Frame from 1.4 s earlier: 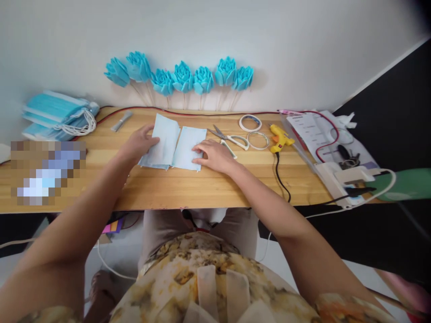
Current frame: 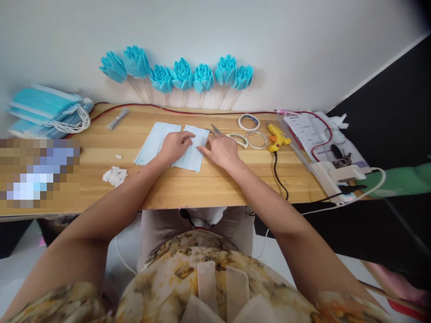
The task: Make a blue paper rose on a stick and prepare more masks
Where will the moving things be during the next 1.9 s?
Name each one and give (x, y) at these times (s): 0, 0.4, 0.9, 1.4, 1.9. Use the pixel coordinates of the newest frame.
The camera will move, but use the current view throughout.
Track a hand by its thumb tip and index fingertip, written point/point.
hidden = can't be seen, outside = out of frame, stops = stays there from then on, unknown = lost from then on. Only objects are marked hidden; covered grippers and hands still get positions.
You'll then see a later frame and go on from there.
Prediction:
light blue mask sheet: (192, 149) (192, 142) (199, 123) hidden hidden
left hand: (189, 140)/(196, 137) (186, 128)/(189, 118) (181, 114)/(197, 122) (176, 112)/(198, 121) (175, 110)/(198, 125)
right hand: (201, 145)/(208, 146) (200, 140)/(205, 140) (212, 127)/(216, 130) unknown

